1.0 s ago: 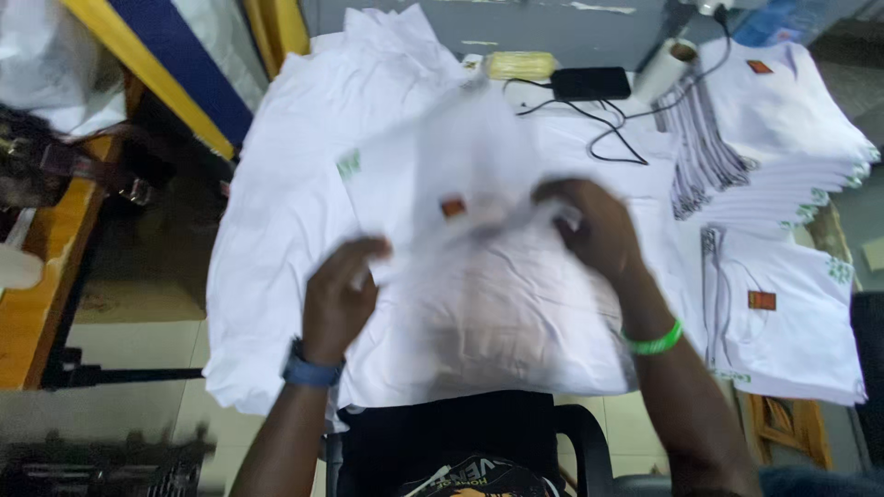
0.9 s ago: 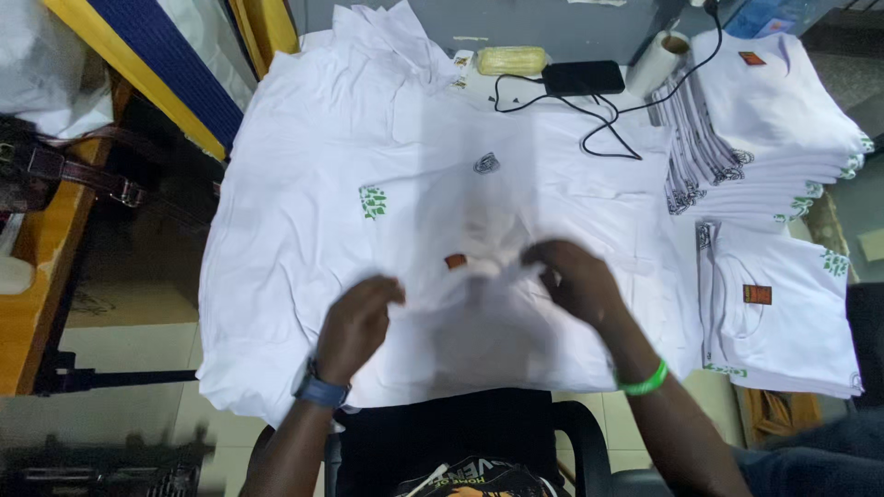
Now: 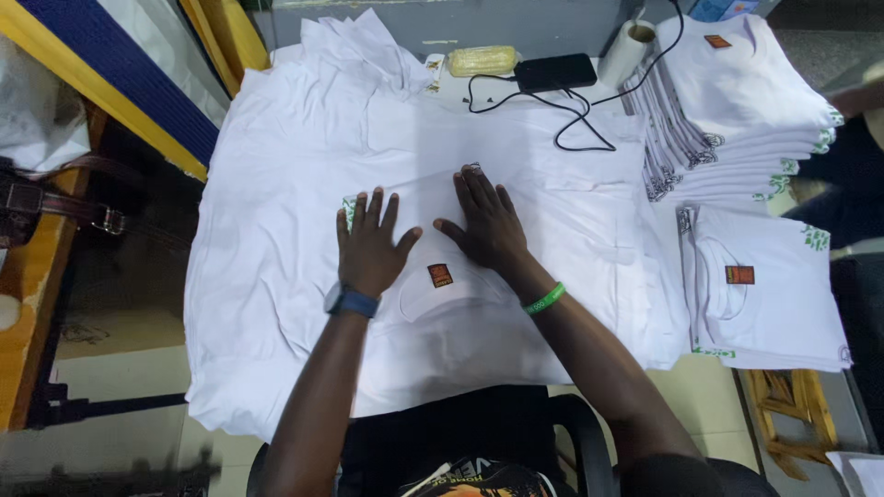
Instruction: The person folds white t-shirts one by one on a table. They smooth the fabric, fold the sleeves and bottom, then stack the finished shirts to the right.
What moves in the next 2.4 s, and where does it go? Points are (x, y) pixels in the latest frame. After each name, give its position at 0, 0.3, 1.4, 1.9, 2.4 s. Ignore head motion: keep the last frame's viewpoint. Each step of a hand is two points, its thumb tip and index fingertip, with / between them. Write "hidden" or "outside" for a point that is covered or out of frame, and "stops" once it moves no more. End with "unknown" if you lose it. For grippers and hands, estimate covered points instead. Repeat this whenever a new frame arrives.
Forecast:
folded white t-shirt with orange tag and green print: (431, 246) (434, 246) (650, 290) (813, 292) (770, 284)
left hand: (422, 227)/(396, 196) (383, 254)/(352, 245) (587, 257)/(567, 211) (712, 259)/(733, 226) (703, 218)/(680, 203)
right hand: (435, 224)/(456, 176) (476, 214)/(500, 189) (704, 312)/(732, 279) (869, 319)/outside (784, 321)/(798, 329)

